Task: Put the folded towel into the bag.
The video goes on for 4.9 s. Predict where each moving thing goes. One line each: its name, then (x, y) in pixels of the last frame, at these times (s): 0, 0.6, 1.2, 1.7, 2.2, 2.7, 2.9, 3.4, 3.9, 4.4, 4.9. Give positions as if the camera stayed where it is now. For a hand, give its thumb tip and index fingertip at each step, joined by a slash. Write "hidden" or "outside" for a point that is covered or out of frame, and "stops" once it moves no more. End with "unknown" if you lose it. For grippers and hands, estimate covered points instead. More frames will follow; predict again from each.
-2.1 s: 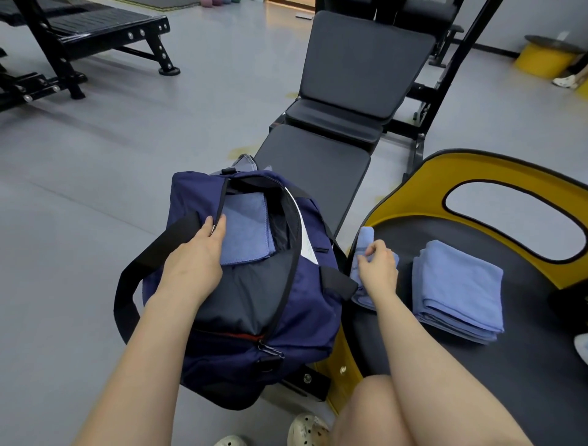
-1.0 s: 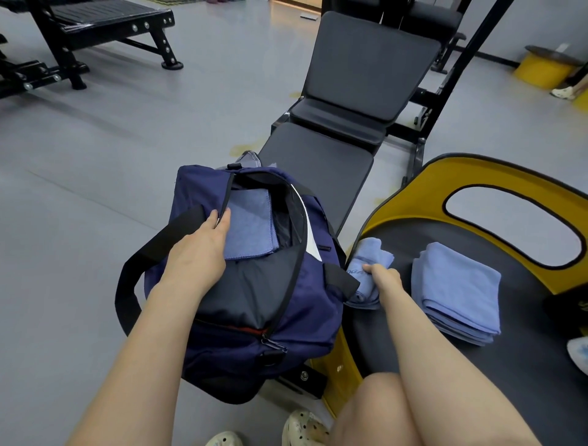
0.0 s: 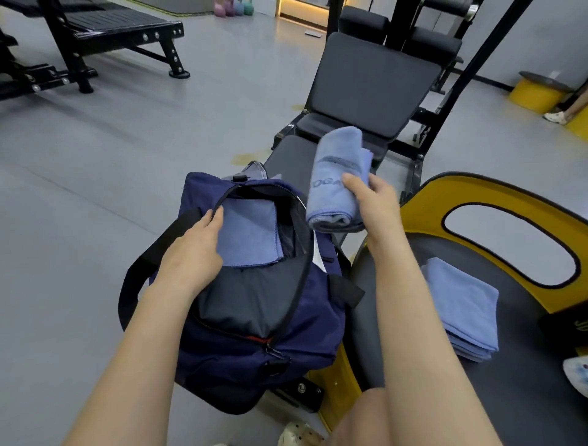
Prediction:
navy duffel bag: (257, 290) (243, 293) (237, 288) (237, 289) (238, 289) (237, 290) (236, 290) (238, 287) (235, 289) (236, 291) (241, 291)
blue towel with lettering: (337, 179) (238, 224) (254, 207) (249, 220) (254, 217) (245, 218) (246, 224) (244, 222) (243, 225) (244, 223) (251, 230)
left hand: (196, 249)/(216, 198) (180, 247)/(192, 190) (188, 243)/(201, 188) (187, 245)/(197, 189) (191, 242)/(198, 190) (185, 243)/(195, 189) (190, 237)/(195, 187) (187, 241)/(196, 186) (187, 239)/(196, 186) (190, 244)/(203, 194) (204, 253)/(218, 203)
right hand: (343, 177)/(344, 174) (243, 216)/(239, 200) (261, 201)/(264, 191) (249, 214)/(261, 218) (234, 221)/(241, 232) (220, 218)/(224, 210) (211, 236)/(222, 208) (207, 233)/(235, 197) (196, 233)/(211, 200) (208, 232)/(225, 201) (274, 211)/(286, 186)

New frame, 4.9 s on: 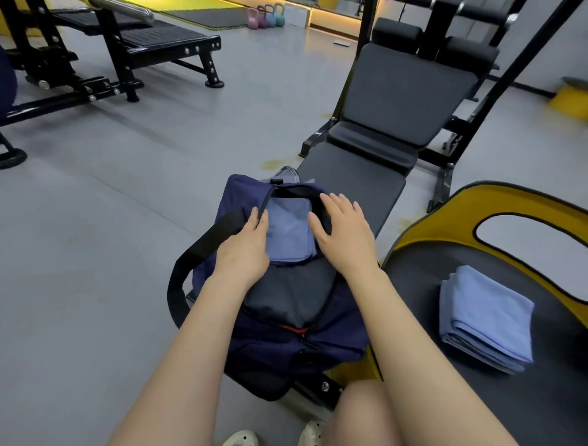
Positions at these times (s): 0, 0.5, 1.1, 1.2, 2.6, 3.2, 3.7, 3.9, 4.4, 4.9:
navy duffel bag: (280, 285) (290, 281) (290, 281) (290, 281) (290, 281) (290, 281) (290, 281) (290, 281) (290, 281) (293, 290)
folded blue towel: (492, 313) (492, 313) (492, 313) (492, 313) (423, 278) (419, 269) (435, 274) (439, 275) (428, 232) (339, 214)
left hand: (249, 249)/(262, 204) (269, 255)/(273, 212) (450, 272)/(449, 242) (472, 291)/(467, 262) (411, 286)/(398, 257) (405, 273)/(417, 267) (433, 270)/(442, 279) (444, 270)/(442, 274) (434, 224)/(427, 223) (286, 215)/(288, 191)
right hand: (313, 212)/(324, 190) (418, 268)/(435, 258) (506, 307)/(521, 298) (518, 314)/(532, 305) (436, 293)/(457, 281) (412, 264)/(417, 281) (449, 273)/(447, 269) (451, 265)/(447, 266) (438, 219)/(430, 222) (350, 202)/(352, 197)

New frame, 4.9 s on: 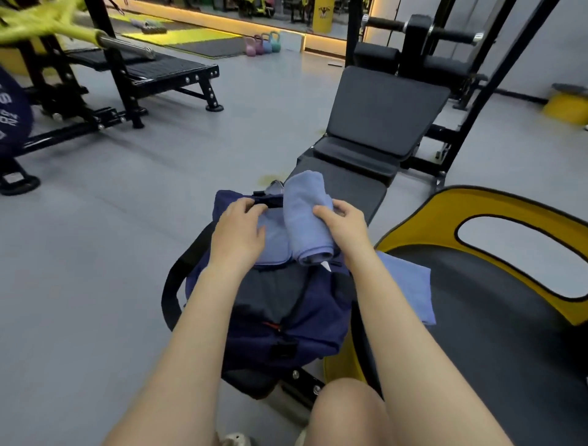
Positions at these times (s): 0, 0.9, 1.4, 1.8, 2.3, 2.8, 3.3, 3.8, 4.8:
folded blue towel: (307, 218) (265, 219) (266, 219) (273, 223) (275, 229) (276, 232) stops
folded blue towel: (407, 285) (407, 285) (407, 285) (407, 285) (407, 285) (407, 285) (407, 285) (407, 285) (382, 272)
left hand: (260, 221)/(262, 200) (216, 238)/(227, 200) (216, 235)/(231, 207) (217, 229)/(227, 195) (223, 224)/(230, 188) (227, 237)/(236, 200) (235, 246)/(246, 210) (233, 247)/(248, 212) (237, 247)/(252, 225)
right hand: (315, 207)/(318, 202) (269, 221)/(272, 204) (262, 239)/(269, 220) (257, 218)/(262, 231) (236, 236)/(238, 209) (240, 237)/(265, 212) (265, 216)/(281, 196) (372, 244)/(381, 239) (385, 260)/(394, 249)

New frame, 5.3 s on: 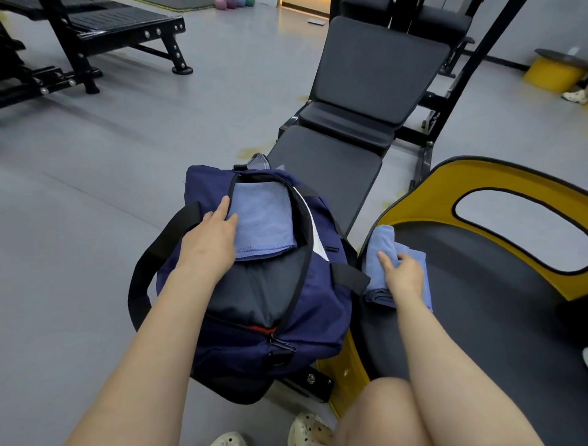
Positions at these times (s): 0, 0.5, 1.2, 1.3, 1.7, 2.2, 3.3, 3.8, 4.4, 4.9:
navy duffel bag: (257, 280) (257, 281) (257, 279) (259, 280) (252, 281) (247, 283) (244, 271) (247, 282) (257, 279) (257, 279)
folded blue towel: (381, 264) (384, 267) (360, 195) (333, 185) (255, 203) (258, 214) (266, 213) (261, 218) stops
folded blue towel: (418, 276) (418, 276) (418, 276) (418, 276) (418, 276) (418, 276) (418, 276) (418, 276) (418, 276) (400, 277)
left hand: (217, 238)/(231, 210) (209, 235)/(227, 202) (201, 232)/(220, 192) (198, 232)/(216, 192) (188, 225)/(198, 180) (199, 214)/(193, 177) (199, 220)/(211, 166) (206, 233)/(215, 185) (217, 233)/(226, 190) (215, 234)/(223, 185)
right hand: (382, 252)/(392, 263) (387, 256)/(395, 266) (370, 184)/(372, 200) (340, 173)/(343, 189) (255, 193)/(267, 195) (220, 219)/(229, 194) (217, 211)/(230, 183) (244, 199)/(255, 167) (378, 244)/(391, 233) (375, 280)/(381, 265)

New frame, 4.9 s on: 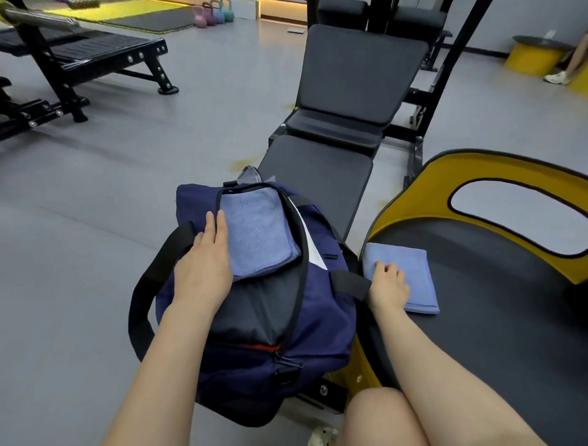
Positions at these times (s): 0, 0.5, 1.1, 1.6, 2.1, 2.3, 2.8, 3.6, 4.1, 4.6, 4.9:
navy duffel bag: (257, 296) (257, 296) (257, 296) (257, 296) (256, 297) (258, 297) (254, 298) (252, 292) (255, 292) (247, 285) (250, 292)
folded blue towel: (402, 278) (411, 280) (386, 277) (386, 279) (389, 259) (389, 241) (300, 190) (235, 219) (240, 226) (248, 225) (252, 223)
left hand: (210, 254)/(214, 204) (211, 254)/(219, 204) (215, 255)/(222, 205) (214, 254)/(220, 206) (196, 252)/(212, 211) (205, 245)/(212, 214) (195, 247)/(207, 204) (194, 237)/(205, 202) (192, 227)/(184, 192) (195, 234)/(196, 179) (198, 253)/(216, 195)
right hand: (378, 283)/(382, 267) (405, 274)/(403, 253) (388, 270)/(383, 258) (387, 274)/(415, 275) (388, 256)/(398, 258) (387, 238)/(399, 234) (316, 194)/(314, 161) (216, 238)/(214, 207) (204, 254)/(212, 216) (212, 242)/(211, 205) (215, 238)/(217, 210)

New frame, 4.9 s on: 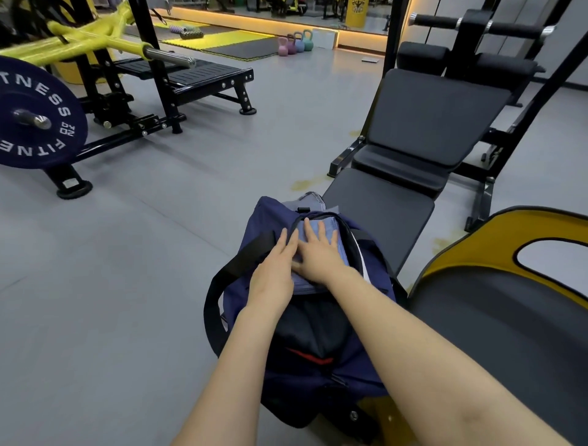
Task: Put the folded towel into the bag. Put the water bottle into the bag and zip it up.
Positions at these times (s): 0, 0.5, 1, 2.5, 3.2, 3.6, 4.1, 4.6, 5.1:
navy duffel bag: (310, 308) (313, 311) (321, 308) outside (572, 392) (574, 405) (585, 391) outside outside
folded blue towel: (320, 250) (317, 258) (330, 272) hidden hidden hidden hidden hidden hidden
left hand: (274, 268)/(295, 223) (271, 259)/(278, 257) (306, 209)/(315, 211) outside outside outside outside outside outside
right hand: (285, 257)/(289, 233) (370, 247)/(365, 251) (386, 220)/(375, 224) outside outside outside outside outside outside

